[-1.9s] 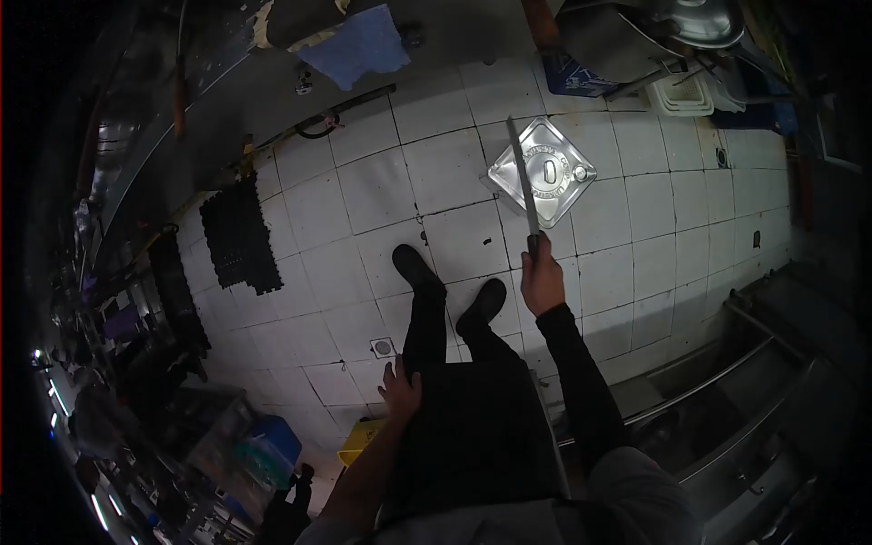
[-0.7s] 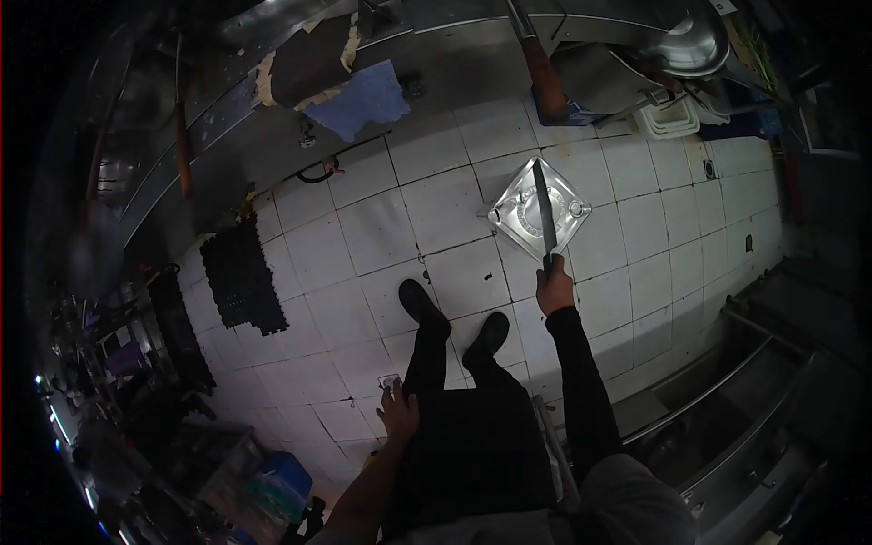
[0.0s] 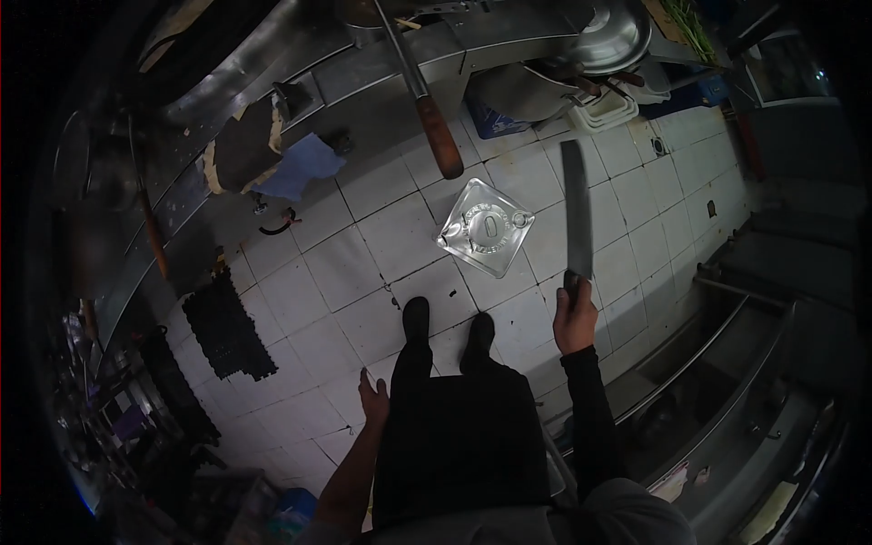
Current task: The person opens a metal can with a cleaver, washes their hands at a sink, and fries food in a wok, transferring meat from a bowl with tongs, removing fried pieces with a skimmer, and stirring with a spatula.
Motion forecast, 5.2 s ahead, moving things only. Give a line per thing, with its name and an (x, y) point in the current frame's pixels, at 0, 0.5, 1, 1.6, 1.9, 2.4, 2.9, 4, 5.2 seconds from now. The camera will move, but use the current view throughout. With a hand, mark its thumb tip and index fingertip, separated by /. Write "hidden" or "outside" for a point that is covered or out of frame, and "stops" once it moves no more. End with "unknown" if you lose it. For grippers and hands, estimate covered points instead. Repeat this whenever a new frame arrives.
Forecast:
steel cleaver: (578, 221) (539, 246) (539, 238) (542, 234) (583, 262) (584, 331) (533, 420) outside hidden
square metal can: (485, 228) (485, 228) (485, 228) (485, 228) (485, 228) (488, 229) (494, 229) (499, 238) (499, 238)
left hand: (381, 381)/(362, 370) (379, 397)/(365, 389) (464, 335)/(455, 327) (467, 286)/(460, 279) (501, 257)/(491, 244) (491, 260)/(492, 254) (502, 257)/(499, 239) (583, 437)/(597, 420) (768, 390)/(766, 385)
right hand: (565, 289)/(575, 281) (551, 287)/(556, 279) (575, 268)/(573, 264) (578, 255)/(577, 253) (599, 293)/(598, 296) (584, 370)/(585, 369) (517, 455)/(516, 455) outside (738, 473)/(738, 473)

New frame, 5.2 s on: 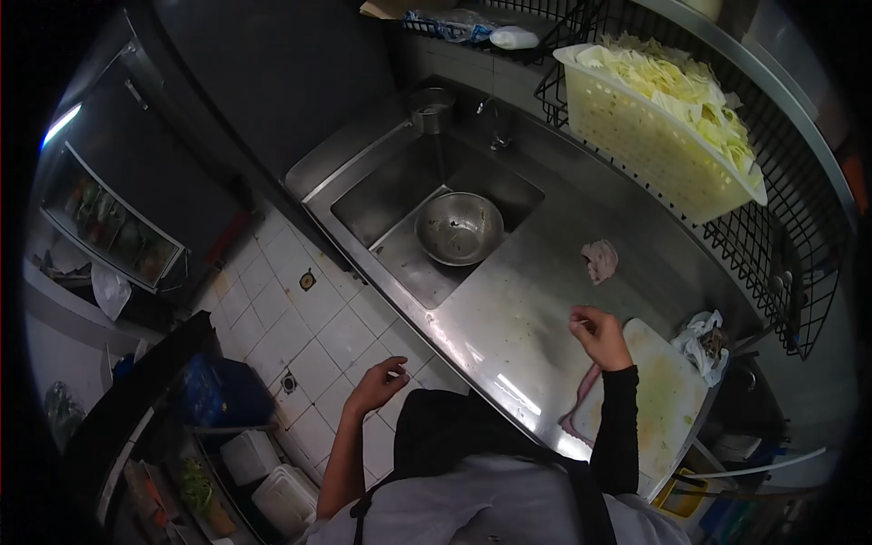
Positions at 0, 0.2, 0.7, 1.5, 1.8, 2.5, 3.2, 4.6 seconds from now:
left hand: (405, 378)/(404, 359) (409, 302)/(412, 291) (414, 201)/(422, 201) (483, 152)/(484, 153) (469, 156)/(471, 156) (510, 146)/(514, 137) (526, 330)/(542, 322) unknown
right hand: (576, 326)/(576, 312) (536, 262)/(541, 252) (505, 151)/(515, 145) (475, 145)/(472, 146) (477, 154)/(473, 159) (448, 493)/(449, 497) (383, 525)/(375, 522) unknown

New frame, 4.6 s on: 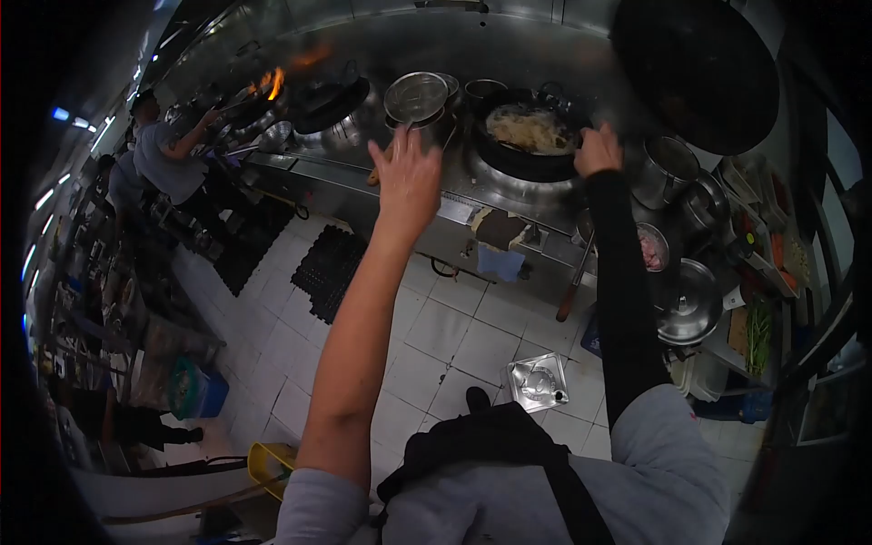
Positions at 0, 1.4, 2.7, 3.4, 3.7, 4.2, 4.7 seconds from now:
left hand: (434, 181)/(430, 152) (382, 189)/(388, 185) (423, 328)/(421, 325) (486, 382)/(483, 379) (532, 389)/(529, 380) (353, 441)/(349, 441) (399, 436)/(401, 431)
right hand: (576, 148)/(586, 140) (416, 214)/(416, 202) (546, 478)/(549, 480) outside outside (635, 441)/(633, 439) (566, 469)/(564, 473)

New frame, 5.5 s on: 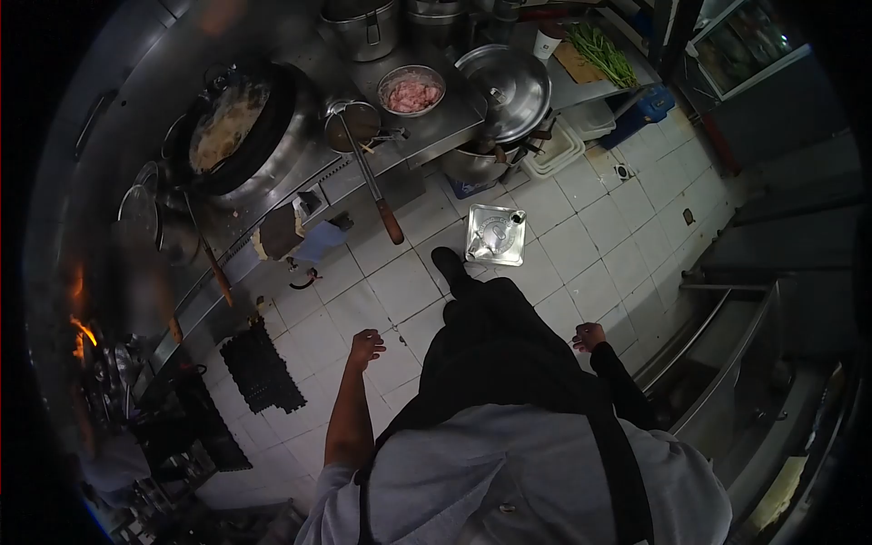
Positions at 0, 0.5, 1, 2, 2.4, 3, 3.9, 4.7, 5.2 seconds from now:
left hand: (378, 336)/(378, 333) (363, 389)/(366, 388) (418, 394)/(418, 392) (466, 414)/(464, 412) (421, 378)/(419, 374) (404, 388)/(405, 387) (455, 436)/(455, 436) (378, 433)/(378, 429) (394, 458)/(396, 457)
right hand: (574, 330)/(572, 333) (579, 319)/(578, 322) (553, 285)/(553, 289) (557, 275)/(557, 278) (588, 290)/(588, 294) (624, 295)/(621, 295) (635, 292)/(633, 293) (367, 304)/(368, 304) (357, 218)/(348, 222)

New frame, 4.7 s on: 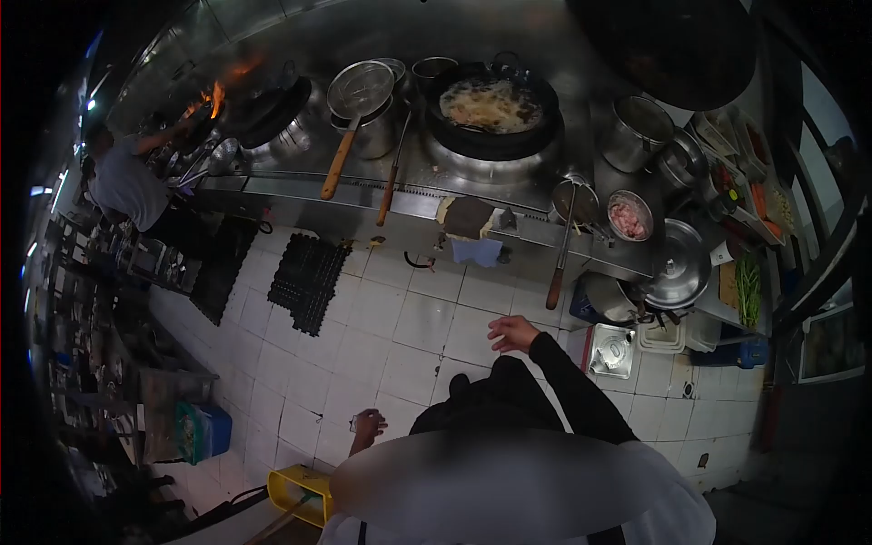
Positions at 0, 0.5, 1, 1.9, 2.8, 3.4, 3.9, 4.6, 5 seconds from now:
long metal spatula with wooden handle: (398, 157) (398, 157) (398, 157) (472, 112) (486, 114) (559, 121) (527, 122) (525, 122) (507, 118)
left hand: (379, 415)/(380, 412) (376, 442)/(374, 443) (372, 408)/(374, 409) (338, 346)/(339, 345) (386, 373)/(385, 368) (384, 373)/(384, 374) (386, 367)/(388, 366) (382, 364)/(383, 364) (382, 352)/(383, 351)
right hand: (495, 325)/(491, 327) (509, 261)/(501, 258) (433, 249)/(424, 265) (472, 185)/(481, 168) (512, 168)/(515, 143) (587, 170)/(586, 147) (548, 142)/(549, 144) (558, 185)/(559, 163) (534, 171)/(537, 150)

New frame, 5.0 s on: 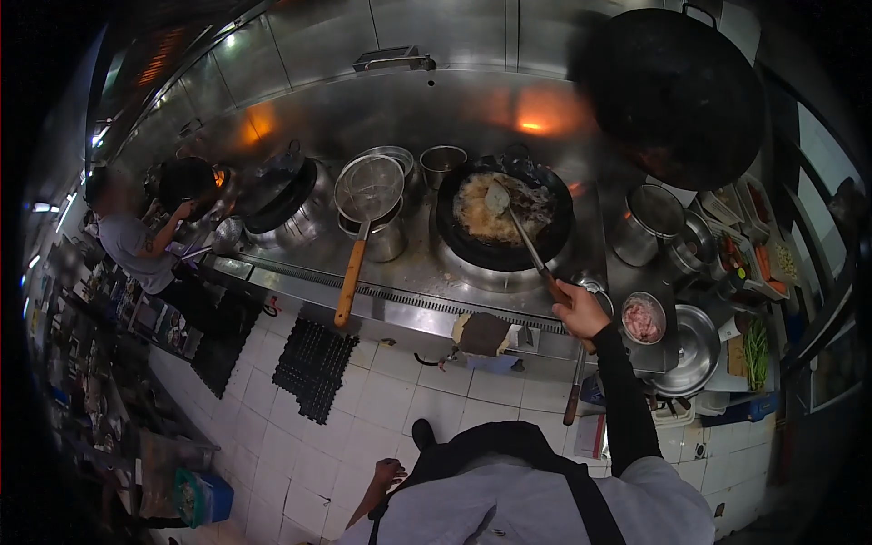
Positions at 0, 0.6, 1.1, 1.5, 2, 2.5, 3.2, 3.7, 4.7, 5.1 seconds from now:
long metal spatula with wooden handle: (529, 245) (544, 265) (592, 251) (559, 249) (529, 242) (528, 256) (436, 250) (415, 271) stops
fine mesh skimmer with metal handle: (655, 210) (655, 210) (655, 210) (655, 210) (655, 210) (655, 210) (655, 210) (655, 210) (469, 112) (441, 132)
left hand: (400, 463)/(400, 462) (404, 473)/(403, 477) (397, 470)/(399, 473) (401, 475)/(402, 473) (402, 477)/(402, 475) (401, 476)/(401, 477) (359, 438)/(361, 437) (349, 435)/(351, 433) (347, 232)/(347, 233) (333, 230)/(333, 232)
right hand: (558, 310)/(560, 282) (591, 335)/(584, 301) (614, 317)/(616, 285) (586, 299)/(586, 279) (558, 303)/(561, 279) (544, 343)/(553, 315) (432, 314)/(446, 291) (442, 306)/(448, 292) (474, 173)/(479, 156) (451, 163)/(454, 151)

